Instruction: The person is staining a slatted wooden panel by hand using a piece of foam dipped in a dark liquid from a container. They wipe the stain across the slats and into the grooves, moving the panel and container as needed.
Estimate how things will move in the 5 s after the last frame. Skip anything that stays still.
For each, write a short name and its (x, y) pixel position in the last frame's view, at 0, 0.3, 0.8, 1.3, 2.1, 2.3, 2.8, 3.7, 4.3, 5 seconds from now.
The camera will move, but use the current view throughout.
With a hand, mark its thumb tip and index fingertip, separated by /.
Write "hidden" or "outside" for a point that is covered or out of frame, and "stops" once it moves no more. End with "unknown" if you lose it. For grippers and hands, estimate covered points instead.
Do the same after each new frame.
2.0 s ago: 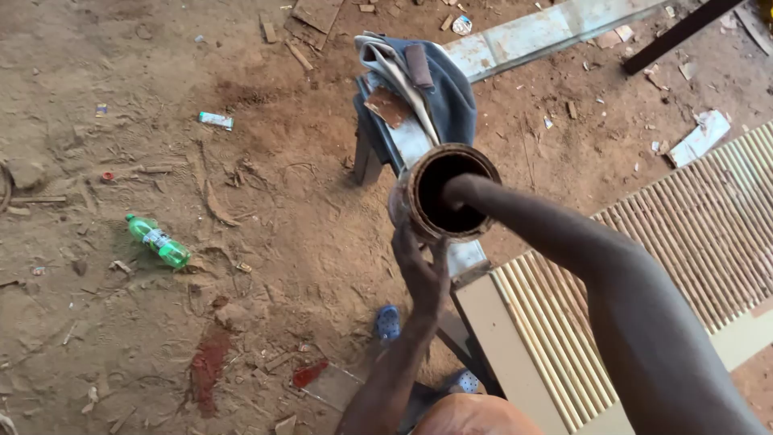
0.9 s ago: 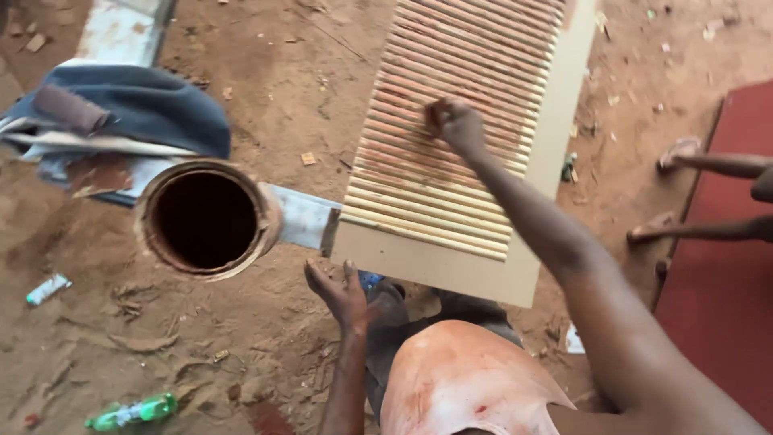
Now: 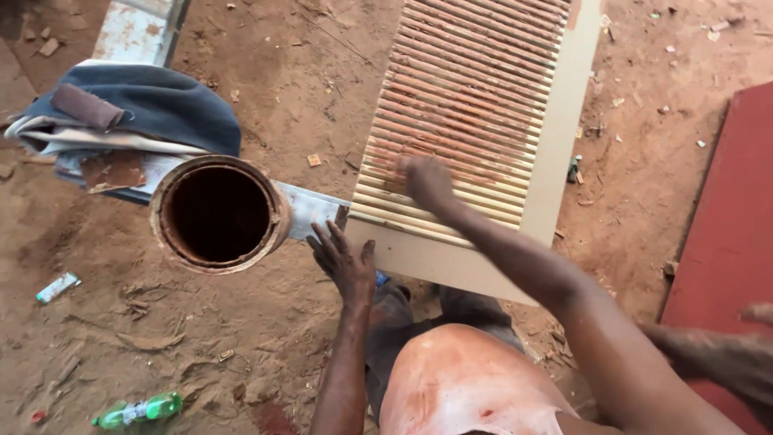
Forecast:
small stain-covered foam applicator: (403, 168) (368, 190) (374, 173) (414, 192) (461, 103) (420, 152) (459, 167) (402, 173) (443, 189) (430, 167)
left hand: (375, 240)/(328, 221) (375, 238)/(331, 218) (366, 233)/(326, 217) (366, 223)/(332, 208) (375, 225)/(336, 214) (374, 222)/(334, 211) (368, 213)/(330, 199) (373, 208)/(334, 194) stops
right hand: (409, 169)/(401, 167) (382, 188)/(375, 171) (382, 181)/(375, 173) (443, 189)/(418, 199) (458, 104)/(439, 111) (416, 155)/(414, 154) (470, 176)/(463, 171) (401, 179)/(396, 179) (458, 187)/(448, 174) (434, 173)/(428, 172)

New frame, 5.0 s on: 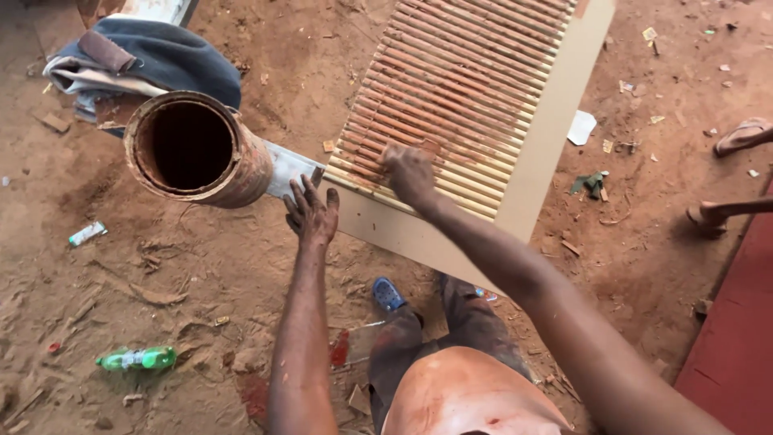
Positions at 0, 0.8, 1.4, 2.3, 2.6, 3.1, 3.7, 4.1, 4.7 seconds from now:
small stain-covered foam applicator: (391, 155) (411, 200) (421, 141) (411, 193) (475, 77) (426, 189) (472, 147) (508, 88) (443, 205)
left hand: (335, 189)/(303, 175) (337, 191)/(303, 176) (333, 189)/(300, 174) (339, 185)/(301, 169) (340, 187)/(301, 170) (345, 182)/(306, 167) (347, 181)/(307, 164) stops
right hand: (395, 161)/(389, 160) (434, 190)/(429, 186) (424, 147)/(419, 152) (427, 202)/(413, 197) (465, 87)/(467, 83) (438, 185)/(429, 186) (480, 153)/(474, 136) (503, 97)/(500, 96) (456, 215)/(443, 200)

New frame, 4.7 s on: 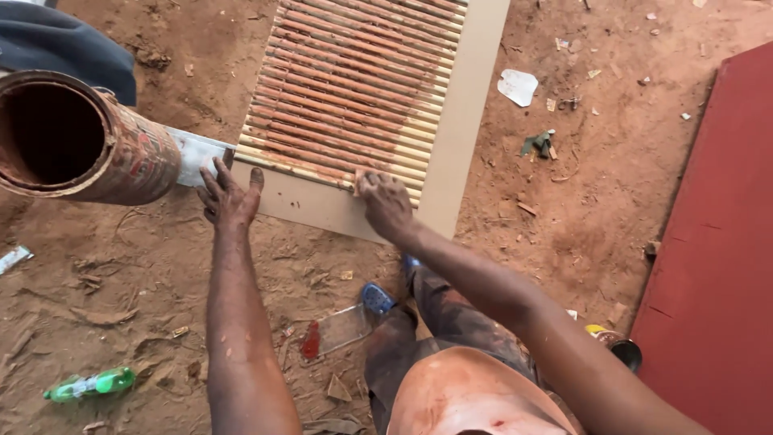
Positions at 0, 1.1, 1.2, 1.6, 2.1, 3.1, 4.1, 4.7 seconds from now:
small stain-covered foam applicator: (361, 182) (386, 144) (377, 161) (374, 89) (345, 52) outside (274, 41) outside
left hand: (262, 171)/(215, 158) (256, 180)/(208, 167) (256, 182)/(209, 170) (259, 185)/(212, 173) (252, 187)/(203, 176) (252, 187)/(202, 174) (254, 186)/(213, 187) (255, 202)/(213, 189)
right hand: (376, 190)/(360, 177) (396, 147)/(386, 132) (386, 167)/(375, 155) (377, 87)/(379, 87) (345, 56)/(349, 57) (295, 18)/(295, 22) (279, 46)/(279, 43) outside

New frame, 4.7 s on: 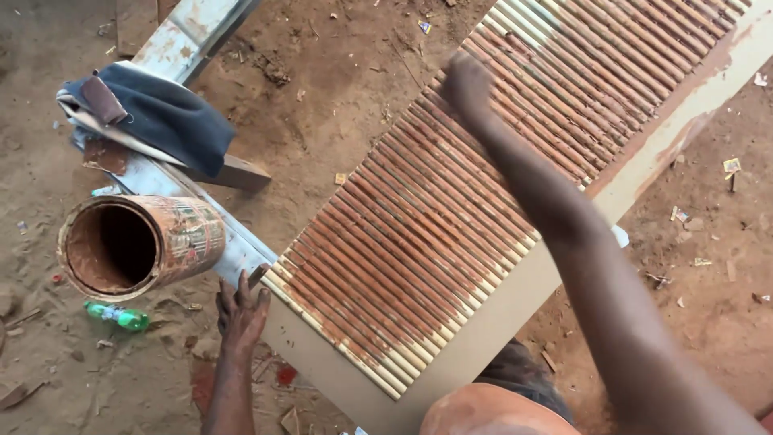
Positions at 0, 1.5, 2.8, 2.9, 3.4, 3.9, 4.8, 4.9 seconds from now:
small stain-covered foam applicator: (452, 70) (347, 240) (316, 377) (320, 369) (299, 356) (322, 257) hidden hidden
left hand: (270, 296)/(243, 271) (270, 282)/(243, 262) (338, 412)/(297, 425) (339, 411)/(298, 425) (345, 410)/(302, 425) (347, 408)/(303, 424) (93, 280)/(37, 305) (95, 280)/(37, 305)
right hand: (443, 85)/(443, 83) (356, 235)/(358, 235) (330, 361)/(320, 384) (342, 349)/(332, 373) (316, 340)/(305, 364) (327, 264)/(321, 287) (160, 216)/(160, 221) (161, 215)/(163, 220)

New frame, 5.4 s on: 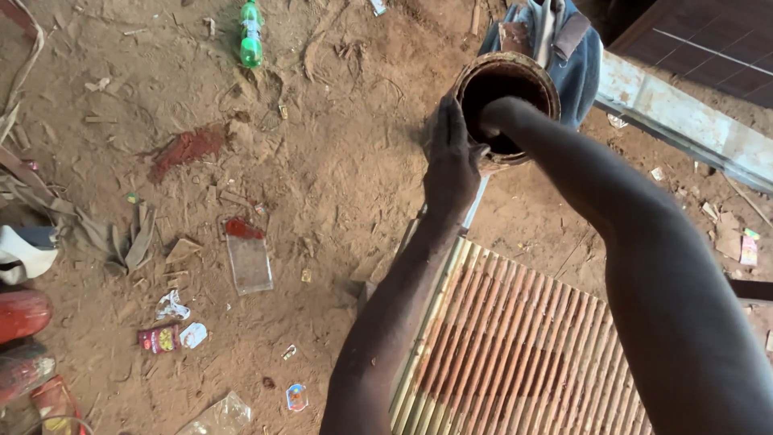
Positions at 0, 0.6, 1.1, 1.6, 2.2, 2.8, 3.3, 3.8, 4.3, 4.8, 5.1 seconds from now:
small stain-covered foam applicator: hidden (544, 160) (614, 351) (708, 432) (703, 432) (556, 408) (527, 410) (660, 406) (534, 395) (539, 395) (544, 384)
left hand: (482, 143)/(452, 94) (463, 180)/(434, 139) (447, 296)/(427, 252) (449, 275)/(449, 234) (511, 258)/(498, 214) (513, 260)/(498, 216) (517, 265)/(501, 218) (519, 267)/(505, 219) (519, 262)/(506, 214) (526, 263)/(514, 215) (528, 264)/(515, 215)
right hand: (488, 130)/(470, 133) (586, 153)/(542, 144) (638, 368)/(603, 332) outside/(696, 419) (693, 429)/(701, 427) (546, 423)/(562, 404) (541, 425)/(542, 406) (662, 404)/(655, 406) (523, 411)/(536, 389) (514, 395)/(542, 386) (527, 391)/(535, 383)

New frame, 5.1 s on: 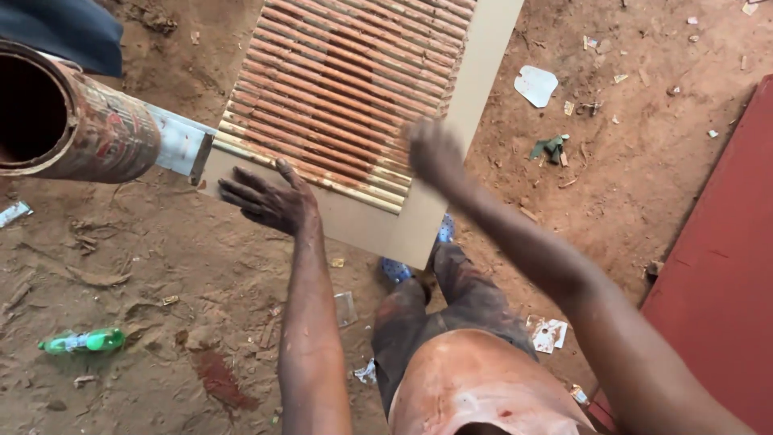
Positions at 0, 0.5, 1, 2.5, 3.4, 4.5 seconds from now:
small stain-covered foam applicator: (413, 133) (377, 203) (418, 150) (469, 34) (341, 163) (330, 72)
left hand: (280, 159)/(231, 170) (283, 156)/(234, 167) (284, 157)/(233, 170) (291, 161)/(241, 172) (290, 166)/(245, 181) (281, 167)/(238, 183)
right hand: (419, 152)/(414, 141) (384, 217)/(374, 195) (415, 157)/(411, 154) (463, 52)/(458, 57) (348, 162)/(346, 157) (337, 67)/(335, 88)

